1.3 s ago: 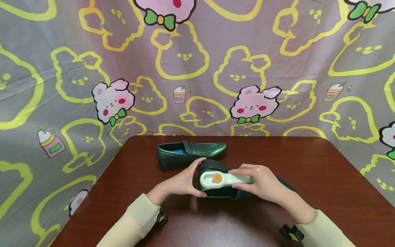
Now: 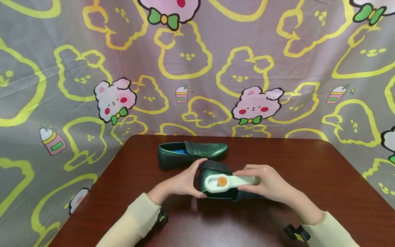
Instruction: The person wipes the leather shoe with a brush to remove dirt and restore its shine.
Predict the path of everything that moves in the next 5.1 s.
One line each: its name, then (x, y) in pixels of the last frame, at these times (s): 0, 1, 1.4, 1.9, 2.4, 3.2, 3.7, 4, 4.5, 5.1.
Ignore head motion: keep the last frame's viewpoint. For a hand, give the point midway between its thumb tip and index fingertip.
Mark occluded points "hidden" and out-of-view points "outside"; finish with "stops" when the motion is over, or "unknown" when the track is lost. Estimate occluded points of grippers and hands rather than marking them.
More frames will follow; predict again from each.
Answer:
green leather loafer: (238, 192) (240, 192) (241, 189) (241, 186) (242, 189) (242, 191) (244, 185) (242, 192) (244, 185) (244, 185)
pale green shoe brush: (233, 182) (230, 178) (238, 175) (247, 166) (246, 178) (253, 180) (260, 168) (254, 180) (260, 168) (268, 166)
right hand: (236, 183) (233, 179) (241, 177) (250, 171) (249, 181) (257, 183) (263, 173) (258, 182) (264, 172) (271, 170)

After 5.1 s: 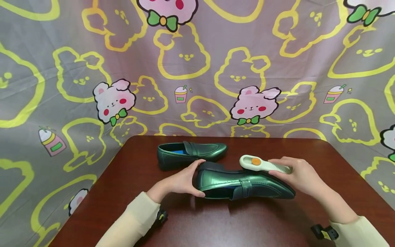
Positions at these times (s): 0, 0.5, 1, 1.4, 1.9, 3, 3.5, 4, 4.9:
green leather loafer: (243, 184) (237, 192) (243, 184) (238, 188) (241, 183) stops
pale green shoe brush: (265, 165) (261, 182) (264, 165) (264, 178) (275, 174) (279, 178) (285, 181) (302, 174) (304, 175)
right hand: (269, 169) (265, 182) (268, 168) (269, 180) (279, 177) (284, 182) (291, 184) (307, 178) (309, 179)

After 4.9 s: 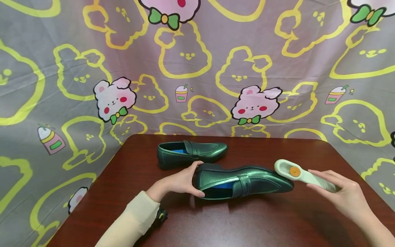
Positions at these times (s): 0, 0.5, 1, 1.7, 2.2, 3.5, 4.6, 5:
green leather loafer: (241, 182) (241, 181) (240, 181) (241, 181) (240, 181) (238, 184) (233, 173) (225, 176)
pale green shoe brush: (305, 176) (290, 183) (297, 186) (308, 184) (323, 184) (294, 167) (298, 168) (299, 173)
right hand: (310, 180) (297, 186) (305, 188) (314, 186) (327, 186) (299, 168) (303, 171) (303, 175)

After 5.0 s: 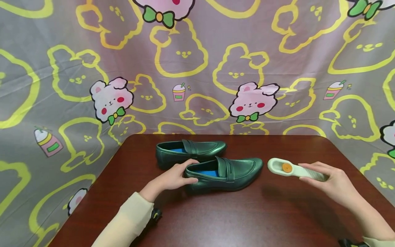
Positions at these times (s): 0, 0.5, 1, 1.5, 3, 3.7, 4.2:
green leather loafer: (223, 175) (216, 174) stops
pale green shoe brush: (297, 170) (295, 170) (290, 172) (291, 168) (287, 174) (293, 179) (294, 178)
left hand: (198, 172) (189, 168) (186, 164) (182, 165) (172, 169) stops
right hand: (301, 173) (298, 172) (295, 173) (298, 171) (294, 178) stops

